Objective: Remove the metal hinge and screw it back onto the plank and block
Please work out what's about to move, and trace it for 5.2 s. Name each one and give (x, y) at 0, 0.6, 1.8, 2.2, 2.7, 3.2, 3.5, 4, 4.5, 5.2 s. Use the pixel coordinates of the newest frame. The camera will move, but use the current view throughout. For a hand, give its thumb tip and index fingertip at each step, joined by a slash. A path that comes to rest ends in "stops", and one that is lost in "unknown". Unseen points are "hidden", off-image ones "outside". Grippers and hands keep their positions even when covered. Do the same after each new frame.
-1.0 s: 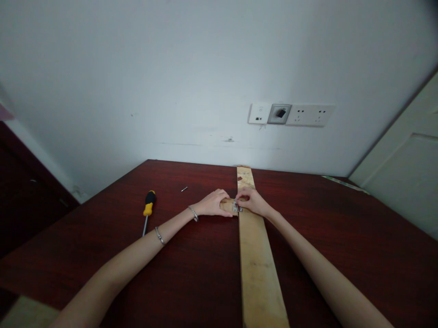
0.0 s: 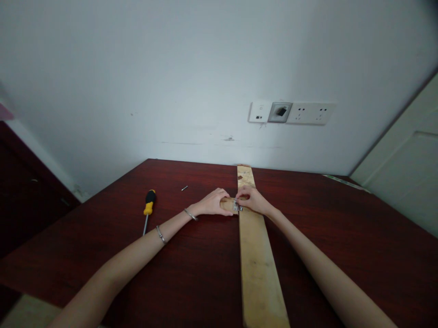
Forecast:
small metal screw: (184, 188) (184, 188) (184, 188) (184, 189) (200, 181) (219, 172) (239, 179) (238, 182) (239, 185) (242, 195)
left hand: (232, 218)/(230, 201) (231, 219)/(231, 201) (182, 186)/(181, 185) (184, 189)/(183, 189) (184, 191)/(183, 192) (217, 175)/(218, 176) (237, 181)/(236, 183) (237, 184)/(234, 187) (239, 188)/(239, 187) (231, 220)/(235, 193)
right hand: (238, 201)/(236, 202) (247, 191)/(244, 191) (249, 187)/(248, 186) (249, 187)/(247, 187) (247, 188)/(245, 188) (242, 184)/(239, 184) (244, 182)/(241, 181) (240, 183)/(238, 182) (241, 185)/(242, 186) (242, 194)/(242, 196)

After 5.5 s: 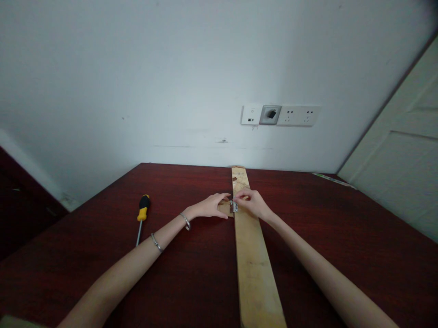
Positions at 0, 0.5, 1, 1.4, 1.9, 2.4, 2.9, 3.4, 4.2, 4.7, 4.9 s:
left hand: (228, 220)/(231, 196) (228, 219)/(231, 196) (227, 219)/(231, 195) (227, 219)/(231, 195) (228, 218)/(231, 195) (228, 217)/(231, 196) (228, 217)/(230, 197) (227, 218)/(230, 197) (227, 208)/(228, 192) (170, 184)/(170, 181) (152, 196)/(150, 192)
right hand: (234, 200)/(234, 201) (232, 203)/(231, 204) (231, 206)/(230, 206) (231, 206)/(230, 207) (231, 208)/(231, 209) (232, 208)/(231, 209) (232, 209)/(231, 210) (236, 203)/(235, 202) (245, 191)/(243, 194) (245, 192)/(244, 193) (242, 194)/(241, 193)

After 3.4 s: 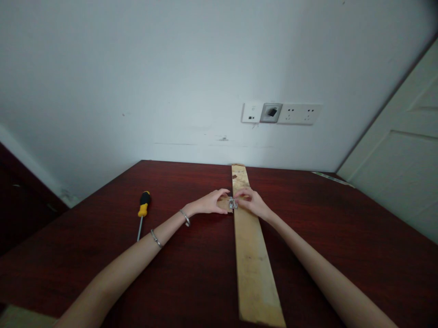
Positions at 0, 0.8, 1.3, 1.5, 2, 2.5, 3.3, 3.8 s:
black and yellow screwdriver: (143, 209) (143, 209) (143, 209) (143, 209) (146, 210) (145, 210) (226, 168) (244, 167)
left hand: (226, 215)/(230, 194) (226, 205)/(228, 189) (170, 181)/(171, 178) (152, 192)/(150, 189) (156, 198)/(145, 200) (156, 196)/(149, 199) (233, 153)/(230, 152) (255, 154)/(248, 152)
right hand: (236, 200)/(235, 199) (244, 189)/(243, 191) (245, 189)/(244, 190) (242, 191)/(240, 191) (234, 197)/(233, 197) (238, 196)/(235, 196) (228, 169)/(229, 172) (239, 164)/(242, 169)

